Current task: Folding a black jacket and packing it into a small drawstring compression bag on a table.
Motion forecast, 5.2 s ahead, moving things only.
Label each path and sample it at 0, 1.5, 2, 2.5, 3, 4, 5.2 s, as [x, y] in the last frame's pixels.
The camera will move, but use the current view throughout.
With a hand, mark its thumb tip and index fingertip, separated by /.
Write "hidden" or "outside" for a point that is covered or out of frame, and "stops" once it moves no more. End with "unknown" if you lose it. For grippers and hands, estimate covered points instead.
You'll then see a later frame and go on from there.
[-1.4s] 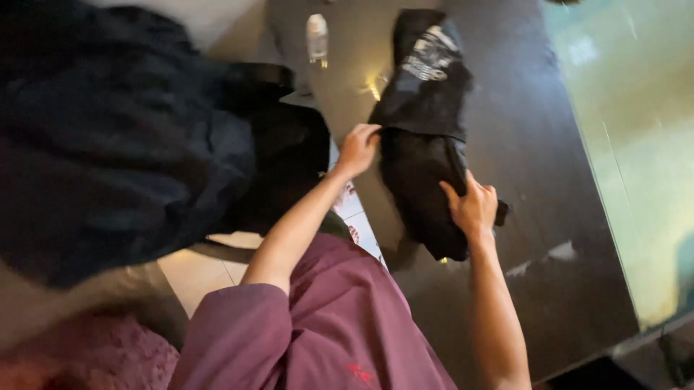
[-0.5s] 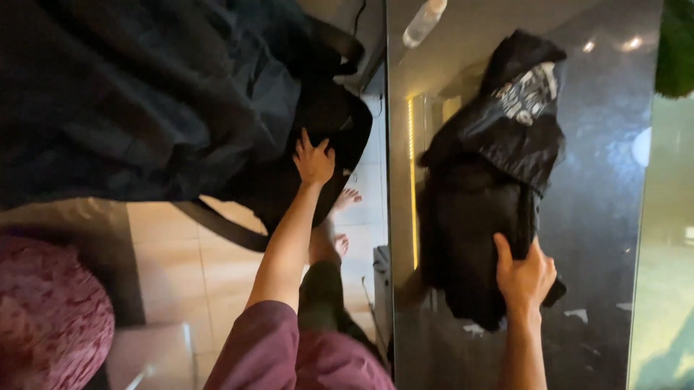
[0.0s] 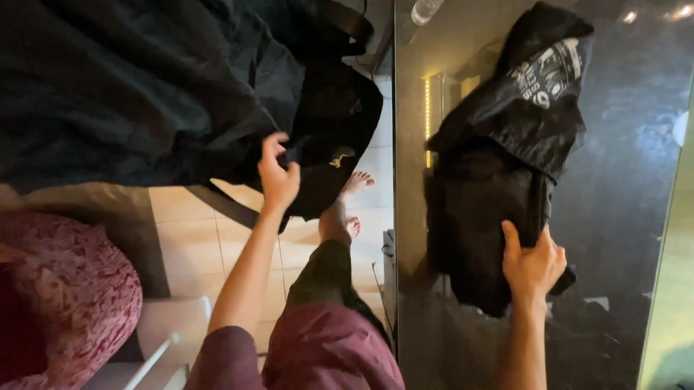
rolled black jacket: [488, 222] [500, 324] [470, 375] outside outside outside outside
black stuff sack with white drawstring: [320, 157] [523, 199] [488, 210] [468, 197] [469, 178] [573, 314] [529, 314]
left hand: [290, 162]/[285, 138] [440, 207]/[446, 204] [479, 157]/[466, 139] [487, 228]/[502, 206] [515, 168]/[520, 154] [576, 374]/[572, 343] [530, 287]/[533, 290]
right hand: [504, 222]/[530, 239] [531, 326]/[531, 343] [502, 384]/outside outside outside outside/[563, 381] outside

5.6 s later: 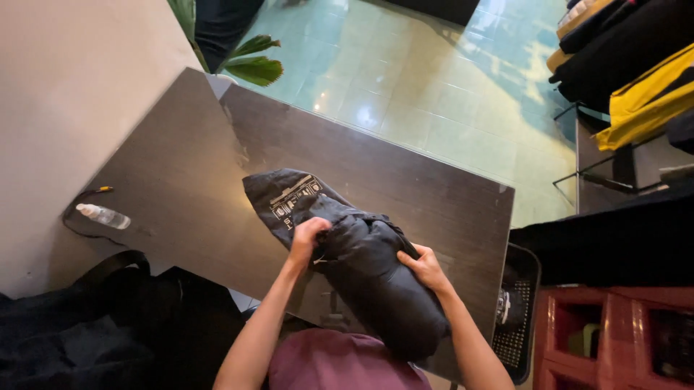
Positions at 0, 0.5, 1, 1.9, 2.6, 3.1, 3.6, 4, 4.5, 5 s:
rolled black jacket: [385, 290] [380, 285] [394, 269] [387, 297] [380, 274] [381, 286] [381, 290] [380, 283] [377, 284] [369, 279]
black stuff sack with white drawstring: [342, 222] [341, 216] [339, 212] [348, 210] [349, 203] [345, 212] [348, 213] [350, 206] [359, 210] [358, 204]
left hand: [324, 221]/[331, 228] [345, 238]/[341, 236] [327, 249]/[317, 254] [337, 243]/[330, 234] [339, 235]/[342, 234] [342, 250]/[341, 246] [368, 234]/[358, 241] [365, 238]/[363, 232] [331, 244]/[332, 241] [333, 231]/[336, 227]
right hand: [392, 253]/[397, 258] [383, 250]/[386, 251] [409, 238]/[412, 246] [399, 253]/[402, 263] [392, 241]/[397, 233] [388, 253]/[391, 243] [392, 250]/[395, 243] [390, 238]/[396, 228] [400, 244]/[402, 235] [395, 241]/[399, 237]

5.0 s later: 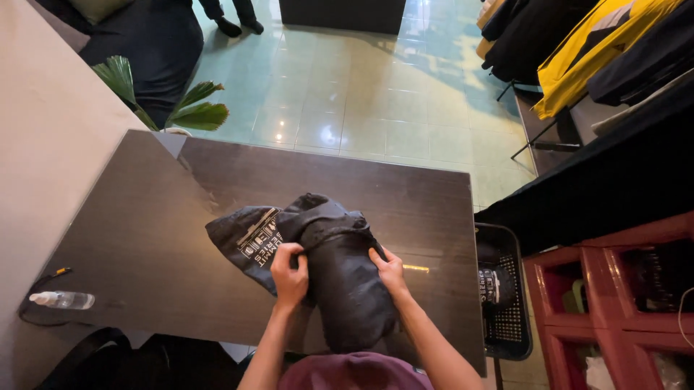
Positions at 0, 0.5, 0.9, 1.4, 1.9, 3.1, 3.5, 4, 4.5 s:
rolled black jacket: [352, 292] [350, 275] [354, 272] [350, 269] [320, 283] [301, 276] [288, 285] [288, 296] [284, 292]
black stuff sack with white drawstring: [322, 222] [324, 212] [339, 207] [341, 206] [307, 210] [298, 206] [296, 208] [270, 221] [247, 232]
left hand: [301, 255]/[303, 251] [313, 257]/[312, 254] [314, 239]/[318, 236] [322, 252]/[315, 264] [298, 254]/[292, 248] [300, 256]/[296, 264] [273, 255]/[272, 249] [290, 280]/[278, 289] [263, 290]/[256, 289]
right hand: [368, 248]/[371, 244] [369, 246]/[371, 245] [376, 241]/[378, 239] [373, 223]/[381, 217] [324, 250]/[324, 238] [283, 296]/[291, 258] [283, 309]/[286, 269] [291, 288]/[288, 276] [287, 277]/[296, 247]

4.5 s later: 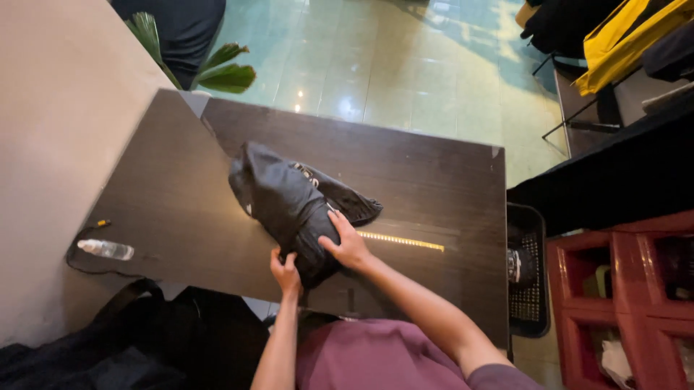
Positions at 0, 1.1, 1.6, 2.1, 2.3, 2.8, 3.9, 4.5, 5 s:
rolled black jacket: [314, 255] [332, 242] [332, 245] [337, 246] [335, 248] [333, 257] [321, 226] [318, 215] [322, 200]
black stuff sack with white drawstring: [280, 195] [298, 191] [294, 195] [287, 197] [288, 202] [299, 208] [327, 231] [330, 230] [334, 219]
left hand: [292, 253]/[286, 251] [326, 248]/[316, 240] [340, 251]/[328, 248] [338, 249]/[303, 244] [335, 253]/[303, 248] [327, 253]/[301, 259] [299, 222]/[294, 225] [294, 232]/[307, 226] [294, 189]/[296, 193]
right hand: [320, 240]/[329, 212] [328, 251]/[348, 216] [337, 249]/[343, 218] [336, 209]/[328, 200] [335, 208]/[331, 207] [340, 232]/[339, 232] [323, 213]/[338, 201] [318, 204]/[331, 197] [324, 198]/[356, 179]

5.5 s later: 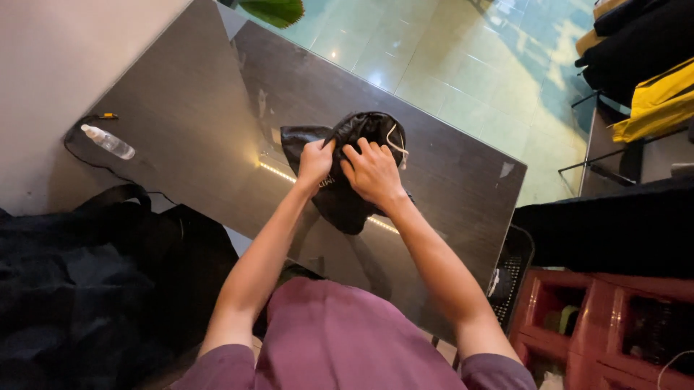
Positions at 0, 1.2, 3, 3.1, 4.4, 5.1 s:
black stuff sack with white drawstring: [358, 179] [328, 177] [305, 163] [300, 159] [294, 169] [310, 164]
left hand: [334, 142]/[337, 150] [304, 158]/[305, 149] [251, 140]/[252, 133] [254, 150]/[256, 140] [284, 170]/[278, 152] [257, 200]/[262, 178]
right hand: [342, 161]/[347, 150] [352, 116]/[358, 135] unknown

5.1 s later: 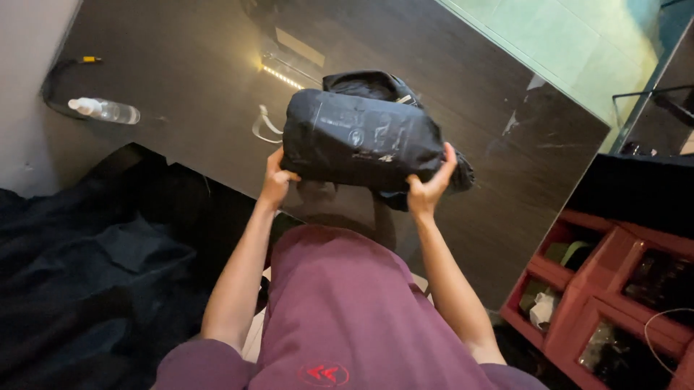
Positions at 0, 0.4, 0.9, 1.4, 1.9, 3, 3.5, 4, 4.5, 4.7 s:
black stuff sack with white drawstring: [363, 139] [351, 146] [348, 144] [345, 147] [351, 152] [336, 174] [381, 178] [399, 169] [370, 163] [365, 166]
left hand: [300, 181]/[303, 153] [306, 119]/[276, 105] [286, 134]/[269, 127] [267, 121]/[277, 128] [270, 122]/[283, 133] [312, 120]/[315, 120] [389, 114]/[391, 124] [416, 93]/[419, 101] [533, 46]/[557, 6] [488, 45]/[502, 16]
right hand: [408, 178]/[445, 143] [414, 132]/[437, 120] [397, 126]/[409, 120] [399, 128]/[410, 122] [326, 149]/[330, 112] [294, 72]/[309, 99] [456, 24]/[429, 56] [576, 4]/[517, 34] [536, 26]/[562, 18] [495, 7]/[525, 11]

